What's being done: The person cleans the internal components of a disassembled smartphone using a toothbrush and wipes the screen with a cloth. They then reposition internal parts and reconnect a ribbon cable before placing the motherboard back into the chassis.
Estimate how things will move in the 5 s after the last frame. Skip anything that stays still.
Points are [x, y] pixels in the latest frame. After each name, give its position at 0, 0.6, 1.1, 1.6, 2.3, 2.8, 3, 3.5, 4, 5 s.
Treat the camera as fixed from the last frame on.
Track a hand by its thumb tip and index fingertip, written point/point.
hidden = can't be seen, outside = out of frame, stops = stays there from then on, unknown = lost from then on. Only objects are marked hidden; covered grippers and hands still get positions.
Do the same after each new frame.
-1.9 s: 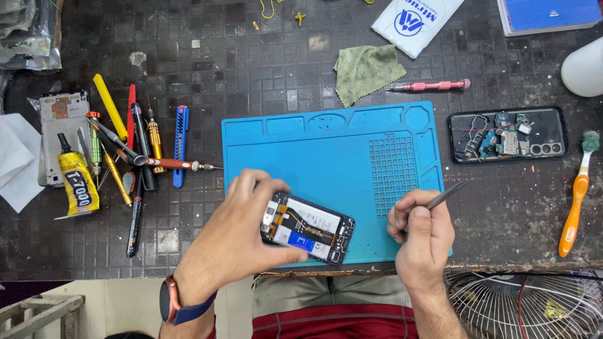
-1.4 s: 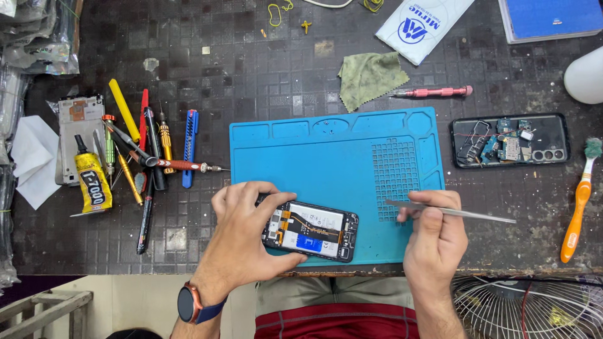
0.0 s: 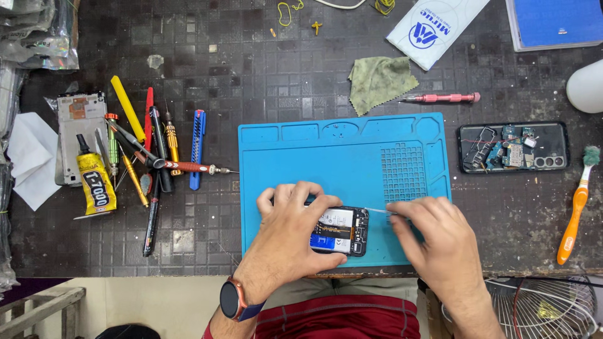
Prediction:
metal tweezers: [396, 213] [375, 217] [370, 214] [385, 218] [405, 225] [414, 205] stops
left hand: [340, 264]/[337, 207] [341, 263]/[338, 207] [342, 261]/[339, 204] [339, 249]/[342, 201] [344, 261]/[341, 207] [344, 263]/[341, 207] [345, 263]/[341, 207] stops
right hand: [394, 222]/[394, 209] [382, 225]/[383, 217] [379, 221]/[380, 220] [341, 236]/[339, 230] [403, 232]/[409, 226] [411, 207]/[417, 199] [412, 208]/[417, 200] [411, 207]/[416, 200] [411, 208]/[415, 198] [410, 207]/[413, 196]

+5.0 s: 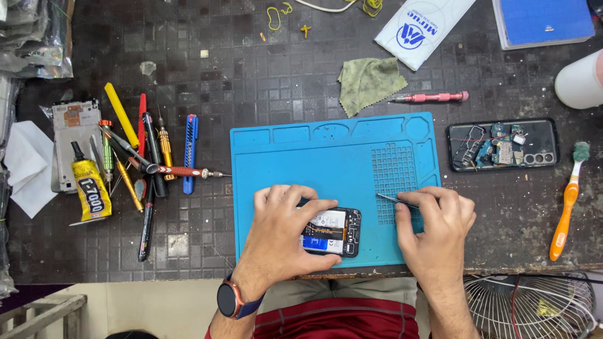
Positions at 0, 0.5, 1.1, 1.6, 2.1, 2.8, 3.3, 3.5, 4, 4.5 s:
opened black smartphone: [310, 229] [309, 230] [308, 232] [309, 230] [318, 227] [296, 228] [278, 235] [280, 232] [293, 235] [293, 239]
metal tweezers: [403, 202] [405, 202] [404, 202] [422, 207] [420, 206] stops
orange and white toothbrush: [569, 200] [569, 200] [569, 200] [569, 200] [569, 200] [569, 200] [567, 192] [582, 246] [365, 302] [363, 302]
left hand: [335, 260]/[332, 207] [336, 260]/[331, 208] [335, 262]/[334, 211] [336, 259]/[329, 206] [342, 256]/[332, 204] [330, 255]/[291, 197] [308, 265]/[268, 200] [310, 262]/[270, 199] [325, 262]/[283, 203] [325, 266]/[285, 206]
right hand: [399, 207]/[402, 196] [398, 206]/[403, 197] [398, 206]/[402, 198] [420, 206]/[427, 197] [407, 203]/[407, 191] [449, 214]/[462, 207] [556, 229]/[564, 224] [559, 259]/[561, 247] [375, 311]/[372, 301] [372, 308]/[364, 303]

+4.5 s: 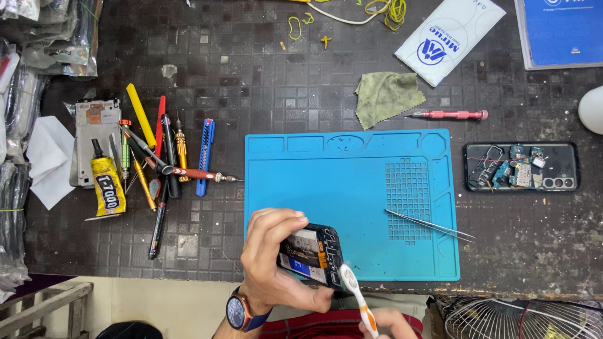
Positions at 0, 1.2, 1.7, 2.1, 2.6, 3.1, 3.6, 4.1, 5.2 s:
opened black smartphone: [305, 252] [307, 252] [307, 252] [298, 247] [284, 258] [288, 257] [292, 255] [311, 273] [349, 256]
metal tweezers: [430, 224] [430, 224] [430, 224] [430, 224] [430, 224] [439, 227] [585, 234] [591, 242] [591, 242]
orange and white toothbrush: [367, 317] [376, 305] [377, 312] [382, 326] [453, 224] [457, 221] outside outside [434, 282]
left hand: [336, 282]/[299, 219] [337, 274]/[297, 218] [337, 277]/[300, 221] [328, 274]/[288, 214] [311, 288]/[273, 215] [313, 286]/[276, 218] [319, 287]/[284, 218] [336, 306]/[312, 231] [350, 296]/[363, 217]
right hand: [377, 324]/[368, 318] [389, 318]/[377, 310] [390, 323]/[372, 311] [390, 337]/[373, 324] [442, 249]/[462, 226] [452, 242]/[463, 233] [578, 271]/[583, 270] [601, 274]/[580, 269] [425, 291]/[423, 270]

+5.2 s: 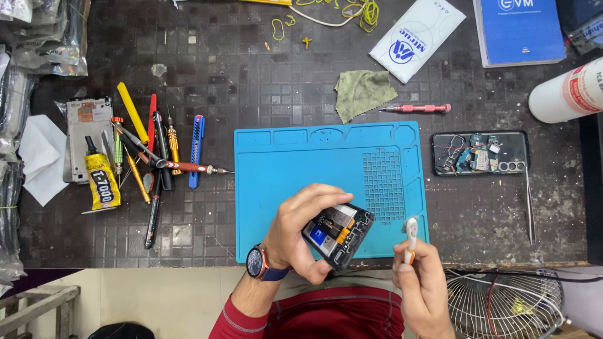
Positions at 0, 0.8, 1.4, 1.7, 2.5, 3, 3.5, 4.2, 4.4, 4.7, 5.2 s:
orange and white toothbrush: [410, 256] [389, 293] [398, 297] [400, 294] [397, 299] [397, 298] [397, 301] [395, 290] [396, 297] stops
right hand: [402, 266]/[400, 248] [387, 309]/[373, 280] [398, 318]/[379, 280] [398, 310]/[384, 274] [398, 315]/[381, 279] [401, 318]/[384, 282] [399, 313]/[382, 278] [399, 319]/[386, 281] [396, 315]/[380, 281] [396, 317]/[380, 282] [394, 311]/[381, 281]

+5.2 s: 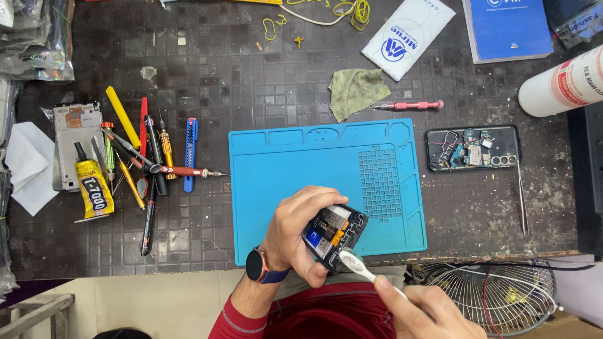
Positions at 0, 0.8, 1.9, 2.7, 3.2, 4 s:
opened black smartphone: [332, 234] [328, 232] [314, 229] [268, 192] [264, 194] [271, 192]
orange and white toothbrush: [399, 292] [388, 289] [397, 200] stops
left hand: [331, 272]/[337, 201] [325, 271]/[333, 198] [305, 266]/[321, 194] [221, 203]/[278, 163] [226, 191]/[278, 167] [270, 189]/[288, 168]
right hand: [394, 307]/[381, 278] [386, 302]/[377, 273] [396, 215]/[397, 188] stops

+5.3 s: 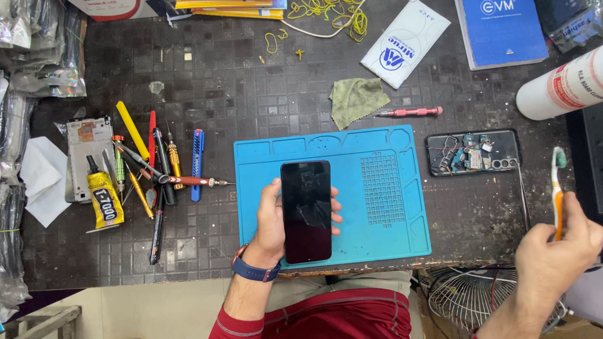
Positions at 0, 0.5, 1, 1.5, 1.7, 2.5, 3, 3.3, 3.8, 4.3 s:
opened black smartphone: [307, 212] [307, 211] [304, 207] [306, 203] [320, 206] [332, 212] stops
orange and white toothbrush: [559, 202] [532, 197] stops
green cleaning cloth: [357, 101] [357, 101] [352, 98] [339, 194] [324, 235] [342, 188] [323, 181] [334, 189] [337, 183] [339, 182]
left hand: [277, 177]/[330, 185] [276, 178]/[330, 184] [273, 176]/[327, 181] [275, 172]/[327, 174] [289, 174]/[344, 182] [303, 178]/[349, 182] [305, 179]/[351, 189] [307, 178]/[354, 188] [304, 179]/[350, 186] [306, 179]/[349, 187]
right hand: [549, 235]/[566, 203] [444, 180]/[451, 158] [348, 144]/[335, 117] [364, 242]/[344, 201] [334, 265]/[314, 230] [350, 195]/[341, 179] [335, 188]/[324, 173] [343, 178]/[331, 160] [334, 185]/[342, 175] [337, 183]/[340, 165]

